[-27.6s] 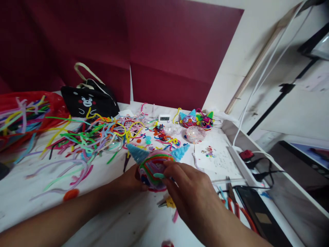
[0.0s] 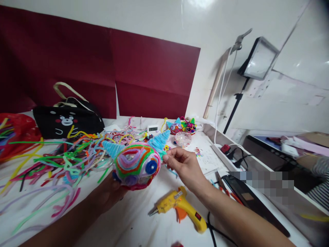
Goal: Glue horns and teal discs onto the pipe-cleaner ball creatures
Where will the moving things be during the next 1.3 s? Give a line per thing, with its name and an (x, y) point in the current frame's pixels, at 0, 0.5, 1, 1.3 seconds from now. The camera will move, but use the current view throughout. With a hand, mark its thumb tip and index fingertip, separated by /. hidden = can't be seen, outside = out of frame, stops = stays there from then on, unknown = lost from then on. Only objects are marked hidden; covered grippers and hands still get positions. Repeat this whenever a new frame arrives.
teal disc: (163, 155) (163, 156) (166, 159) (169, 160)
right hand: (163, 156)/(165, 160) (162, 157)/(166, 162) (166, 160)/(168, 164) (168, 162)/(170, 166)

